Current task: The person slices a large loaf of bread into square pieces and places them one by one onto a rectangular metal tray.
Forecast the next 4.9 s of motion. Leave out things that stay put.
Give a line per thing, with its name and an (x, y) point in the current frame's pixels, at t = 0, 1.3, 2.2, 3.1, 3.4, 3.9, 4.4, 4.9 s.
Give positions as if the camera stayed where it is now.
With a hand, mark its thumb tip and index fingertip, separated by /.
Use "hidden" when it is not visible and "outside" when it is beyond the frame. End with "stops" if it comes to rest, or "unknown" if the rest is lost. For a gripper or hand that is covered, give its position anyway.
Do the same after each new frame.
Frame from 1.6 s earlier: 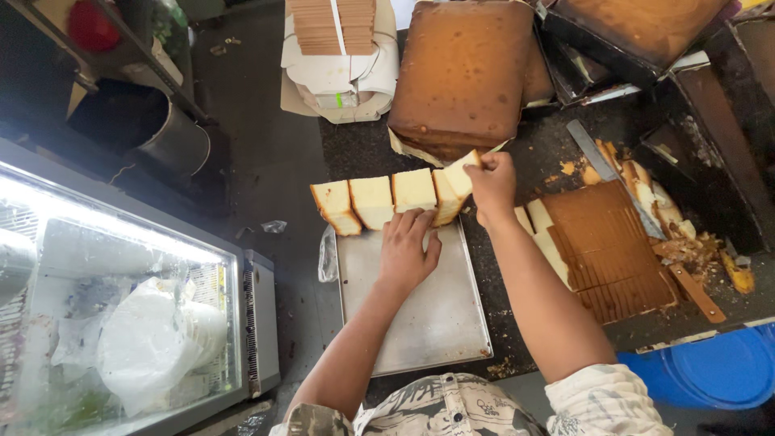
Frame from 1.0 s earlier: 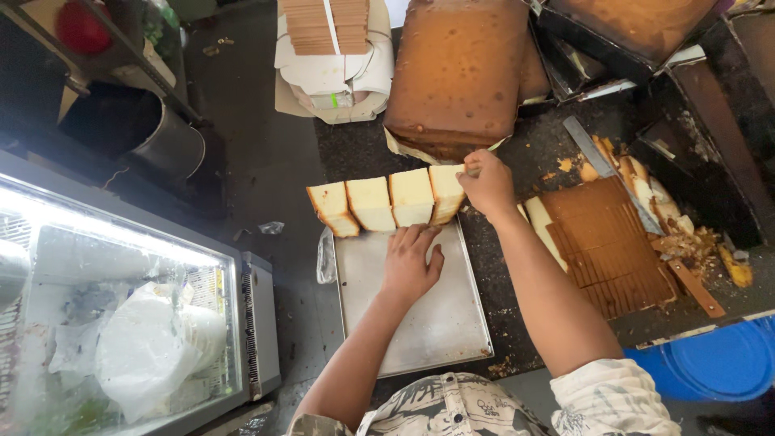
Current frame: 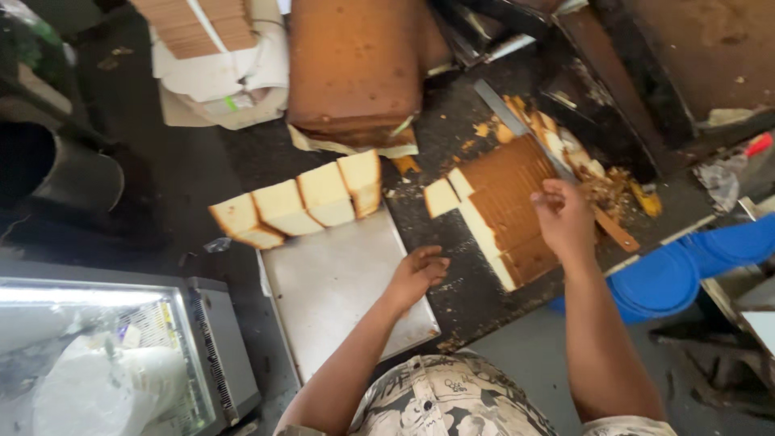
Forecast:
tall stack of bread slices: (535, 257) (542, 259) (299, 286) (273, 255) (262, 255) stops
left hand: (445, 263)/(441, 248) (504, 282)/(495, 269) (286, 315)/(303, 300) (289, 282)/(304, 269) (287, 287)/(302, 273) (414, 270)/(424, 258) (488, 242)/(480, 236) (465, 240)/(475, 246)
right hand: (533, 194)/(545, 184) (556, 267)/(564, 257) (322, 274)/(322, 277) (283, 247)/(296, 241) (280, 245)/(299, 239) (485, 259)/(499, 239) (532, 232)/(551, 212) (527, 243)/(537, 228)

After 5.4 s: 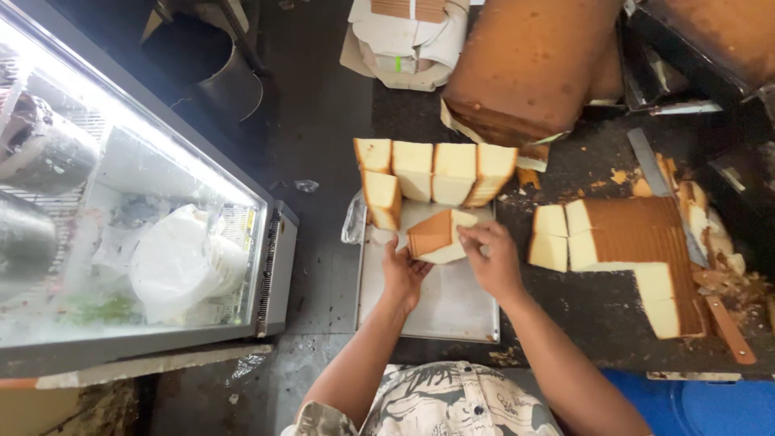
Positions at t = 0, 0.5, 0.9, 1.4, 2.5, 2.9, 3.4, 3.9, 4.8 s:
tall stack of bread slices: (441, 236) (433, 222) (434, 210) (428, 202) (419, 189) stops
tall stack of bread slices: (612, 247) (612, 247) (612, 247) (612, 247) (612, 247) (612, 247) (621, 235) (629, 236) (457, 241)
left hand: (394, 239)/(424, 237) (402, 241)/(429, 247) (411, 239)/(425, 239) (409, 242)/(417, 237) (518, 277)/(517, 247) (556, 236)/(547, 231) (587, 240)/(568, 225) (590, 236)/(583, 227) (409, 268)/(419, 268)
right hand: (462, 241)/(461, 225) (440, 218)/(442, 219) (444, 208)/(444, 208) (434, 197)/(439, 198) (575, 257)/(607, 242) (644, 267)/(673, 255) (642, 251)/(665, 244) (643, 247)/(656, 243) (470, 244)/(485, 221)

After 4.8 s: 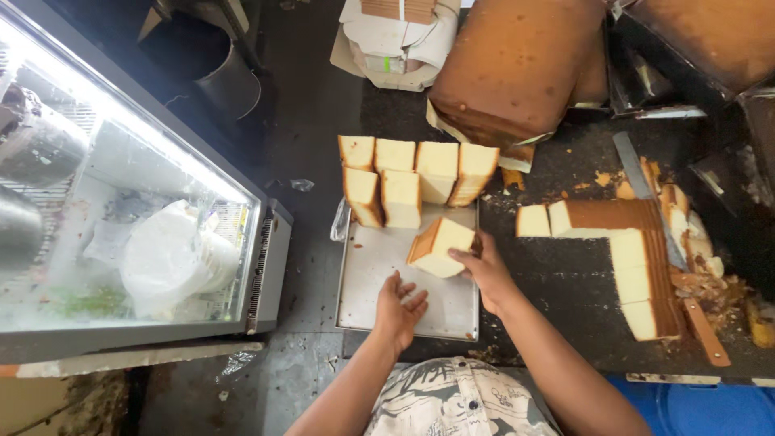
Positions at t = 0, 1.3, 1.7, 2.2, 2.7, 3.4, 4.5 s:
tall stack of bread slices: (441, 247) (444, 209) (443, 208) (443, 202) (450, 198) stops
short stack of bread slices: (650, 319) (650, 319) (650, 319) (650, 319) (650, 319) (671, 312) (479, 229)
left hand: (395, 273)/(406, 273) (370, 246)/(353, 218) (378, 231)/(353, 195) (379, 228)/(359, 199) (461, 282)/(461, 251) (550, 286)/(546, 267) (460, 242)/(481, 242)
right hand: (453, 251)/(469, 228) (451, 199)/(456, 205) (452, 198)/(453, 202) (451, 191)/(447, 196) (478, 262)/(478, 247) (653, 314)/(709, 305) (479, 242)/(497, 233)

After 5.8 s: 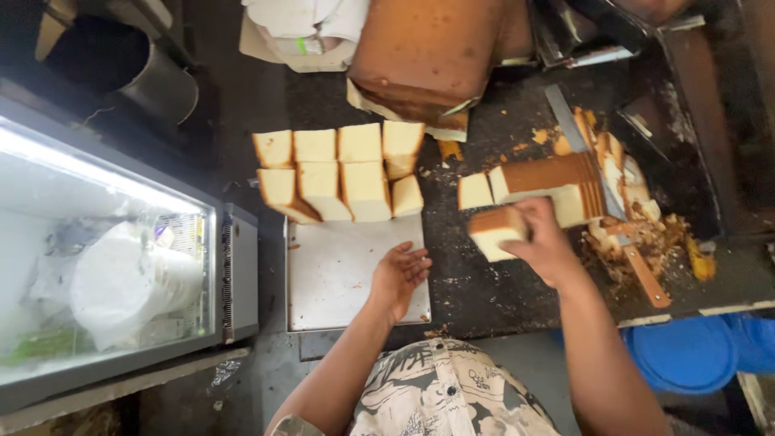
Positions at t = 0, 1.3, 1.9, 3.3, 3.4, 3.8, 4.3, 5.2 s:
short stack of bread slices: (498, 233) (411, 192) stops
short stack of bread slices: (576, 203) (576, 203) (468, 201) (396, 176) (395, 178) (407, 176) stops
left hand: (407, 256)/(410, 241) (399, 215)/(413, 204) (402, 238)/(414, 225) (388, 198)/(405, 199) (387, 202)/(403, 199) (399, 218)/(392, 175) (411, 200)/(389, 152) (499, 178)/(493, 171)
right hand: (501, 244)/(516, 209) (545, 197)/(574, 188) (473, 201)/(478, 167) (406, 196)/(412, 163) (406, 192)/(409, 160) (404, 143)/(411, 128) (433, 150)/(434, 135) (554, 188)/(577, 171)

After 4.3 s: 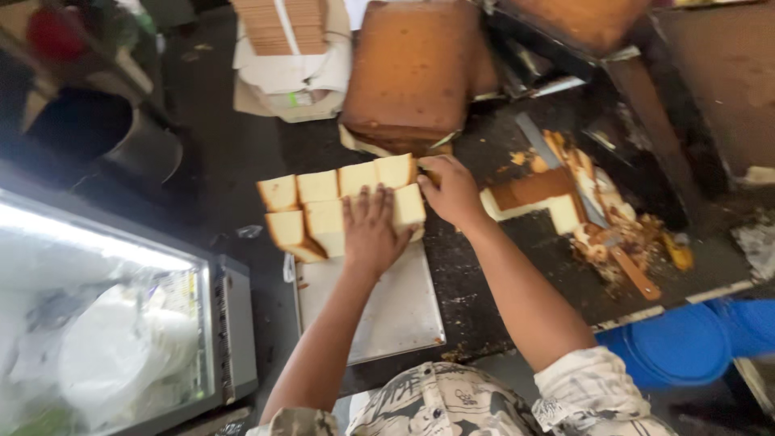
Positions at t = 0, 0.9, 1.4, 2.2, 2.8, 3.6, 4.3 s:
tall stack of bread slices: (518, 195) (522, 191) (524, 192) (524, 203) (396, 310) (328, 278) (298, 268)
left hand: (416, 229)/(390, 187) (489, 200)/(482, 195) (490, 202)/(477, 192) (495, 215)/(480, 196) (369, 297)/(380, 299) (317, 304)/(326, 296) (277, 295)/(302, 285)
right hand: (429, 181)/(428, 168) (540, 204)/(558, 186) (538, 201)/(555, 189) (541, 208)/(552, 201) (411, 297)/(408, 286) (336, 268)/(337, 270) (361, 264)/(367, 250)

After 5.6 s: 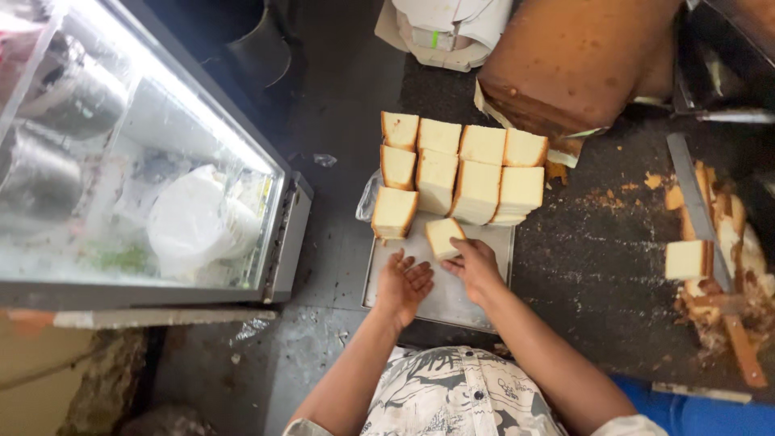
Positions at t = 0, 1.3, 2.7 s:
short stack of bread slices: (688, 259) (685, 252) (457, 211)
left hand: (399, 250)/(414, 256) (405, 248)/(425, 248) (512, 271)/(531, 267)
right hand: (455, 240)/(453, 241) (675, 259)/(706, 245) (550, 279)/(580, 250)

